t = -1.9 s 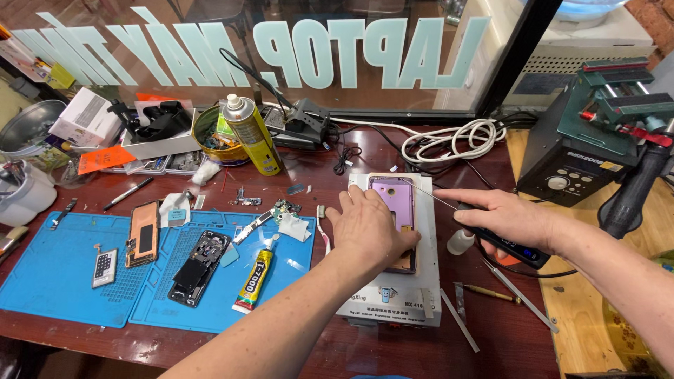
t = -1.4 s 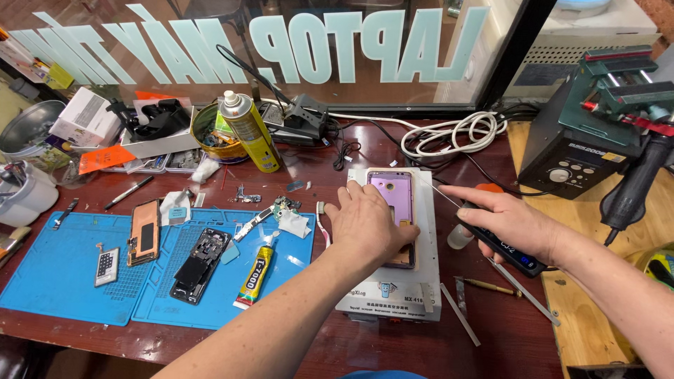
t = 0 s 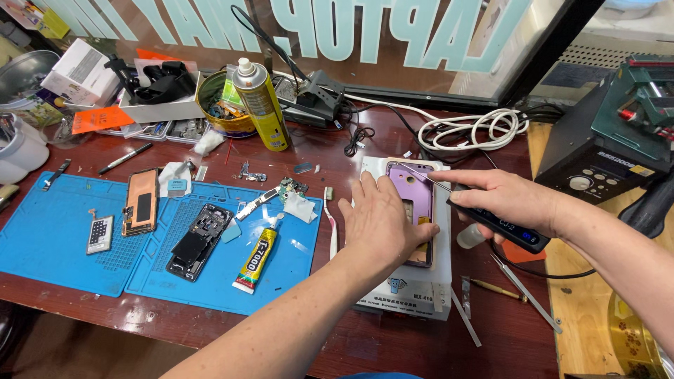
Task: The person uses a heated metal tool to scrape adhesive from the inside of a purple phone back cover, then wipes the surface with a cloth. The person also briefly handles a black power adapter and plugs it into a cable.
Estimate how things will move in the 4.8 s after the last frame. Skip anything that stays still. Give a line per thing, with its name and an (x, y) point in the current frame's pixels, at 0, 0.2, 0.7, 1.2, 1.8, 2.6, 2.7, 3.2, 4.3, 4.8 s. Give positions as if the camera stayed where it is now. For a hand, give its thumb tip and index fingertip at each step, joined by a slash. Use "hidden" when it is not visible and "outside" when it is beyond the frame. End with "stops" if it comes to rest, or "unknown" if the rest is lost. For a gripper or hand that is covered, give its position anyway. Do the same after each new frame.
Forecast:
black CJ-2 glue remover tool with metal tip: (499, 223) (504, 230) (490, 236) (485, 239) (481, 238) (475, 236) (473, 234) (477, 238) (482, 251) (489, 257)
left hand: (435, 234)/(387, 190) (425, 233)/(372, 190) (391, 206)/(374, 196) stops
right hand: (445, 196)/(429, 174) (449, 208)/(428, 183) (435, 217)/(411, 191) (431, 217)/(412, 189) (429, 212)/(414, 185) (423, 208)/(410, 179) (422, 204)/(408, 177) (429, 208)/(417, 182) (444, 211)/(434, 186) (456, 216)/(446, 191)

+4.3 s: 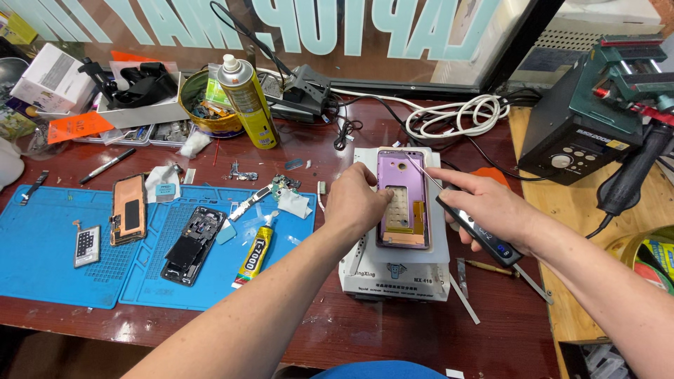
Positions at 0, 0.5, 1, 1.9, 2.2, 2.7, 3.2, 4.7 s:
black CJ-2 glue remover tool with metal tip: (478, 230) (485, 235) (477, 235) (485, 264) (487, 261) (421, 239) (460, 248) (548, 333)
left hand: (391, 194)/(371, 185) (390, 193)/(371, 184) (391, 193)/(370, 185) (401, 131)/(394, 134) (369, 212)/(368, 208) (248, 125)/(257, 125) (295, 224)/(280, 231) (377, 191)/(438, 194)
right hand: (439, 193)/(428, 170) (451, 197)/(440, 175) (458, 192)/(455, 171) (458, 217)/(445, 188) (436, 236)/(401, 208) (353, 214)/(337, 188) (412, 200)/(414, 176) (507, 272)/(496, 236)

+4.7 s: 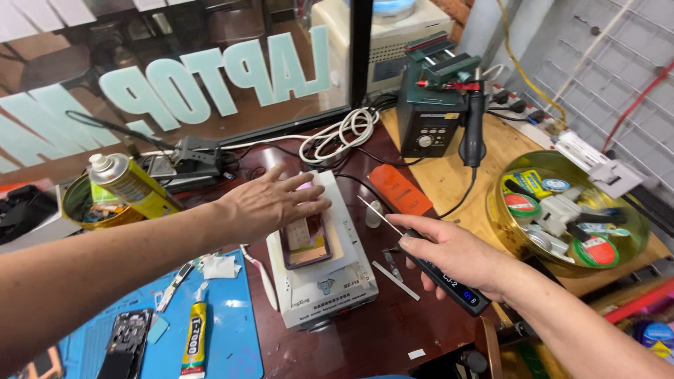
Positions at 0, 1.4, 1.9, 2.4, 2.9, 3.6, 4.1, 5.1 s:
black CJ-2 glue remover tool with metal tip: (444, 274) (372, 274) (372, 273) (368, 279) (368, 273) (370, 267) (366, 274) (364, 272)
left hand: (282, 219)/(333, 201) (325, 245)/(291, 232) (324, 243)/(293, 229) (327, 245)/(295, 229) (327, 246)/(298, 230) (323, 245)/(295, 231) stops
right hand: (398, 241)/(386, 216) (330, 251)/(320, 226) (330, 246)/(322, 222) (332, 248)/(327, 224) (338, 233)/(335, 205) (332, 239)/(323, 218) (332, 241)/(326, 217) (327, 239)/(323, 214)

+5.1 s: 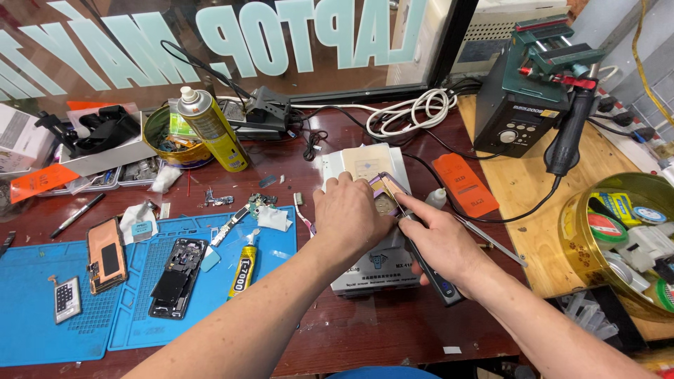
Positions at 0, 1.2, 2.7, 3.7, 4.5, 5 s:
purple phone frame: (366, 206) (364, 206) (366, 209) (382, 214) (342, 227) (342, 227)
black CJ-2 glue remover tool with metal tip: (429, 262) (428, 262) (441, 278) (493, 274) (414, 223) (392, 235)
left hand: (390, 220)/(363, 201) (389, 222)/(361, 202) (391, 222)/(362, 201) (409, 208)/(395, 175) (288, 199)/(293, 189) (277, 188)/(265, 183)
right hand: (398, 219)/(395, 193) (401, 219)/(395, 194) (415, 235)/(408, 208) (444, 237)/(422, 203) (355, 213)/(327, 190) (329, 221)/(305, 191)

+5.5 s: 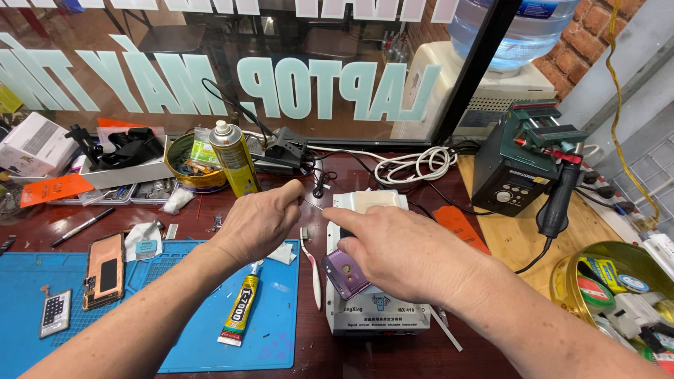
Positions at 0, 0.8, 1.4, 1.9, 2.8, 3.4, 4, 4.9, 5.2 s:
purple phone frame: (356, 268) (356, 268) (356, 268) (389, 268) (404, 255) (404, 259) (385, 253) stops
black CJ-2 glue remover tool with metal tip: (384, 258) (451, 268) (487, 288) (485, 330) (468, 310) (450, 290) (415, 316) (408, 316) (407, 317)
left hand: (295, 204)/(293, 200) (268, 284)/(260, 292) (268, 296)/(268, 294) (355, 244)/(347, 236) (364, 253)/(367, 260) (383, 281)/(389, 291) (343, 253)/(340, 248) stops
right hand: (345, 244)/(324, 211) (406, 244)/(398, 223) (440, 256)/(432, 230) (448, 289)/(445, 263) (437, 265)/(434, 243) (422, 269)/(439, 230) (373, 284)/(363, 257) (368, 282)/(357, 257) (367, 280)/(360, 253)

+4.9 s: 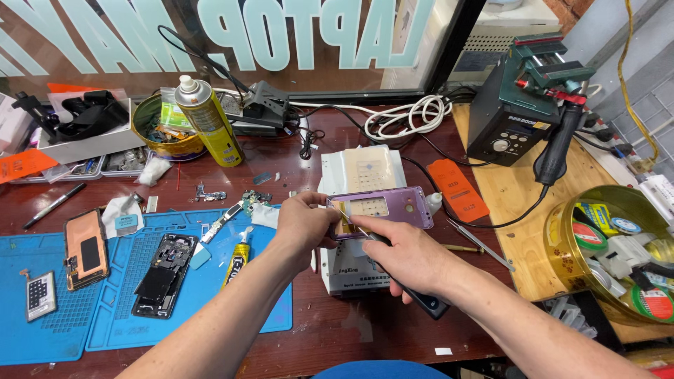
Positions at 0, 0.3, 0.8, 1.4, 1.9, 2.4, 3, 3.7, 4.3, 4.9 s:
black CJ-2 glue remover tool with metal tip: (406, 277) (406, 278) (404, 277) (442, 273) (467, 241) (460, 251) (452, 248) (264, 242) (19, 262) outside
left hand: (338, 214)/(333, 204) (339, 213)/(334, 204) (340, 213)/(332, 204) (337, 215)/(330, 207) (337, 214)/(330, 206) (339, 214)/(330, 206) (333, 190)/(312, 184) (259, 202)/(263, 195) (32, 250)/(6, 240) outside
right hand: (364, 244)/(352, 218) (363, 242)/(354, 214) (365, 241)/(354, 214) (402, 235)/(393, 210) (421, 222)/(400, 199) (417, 226)/(395, 200) (406, 206)/(398, 183) (244, 242)/(244, 175) (117, 224)/(120, 214) (146, 210)/(153, 209)

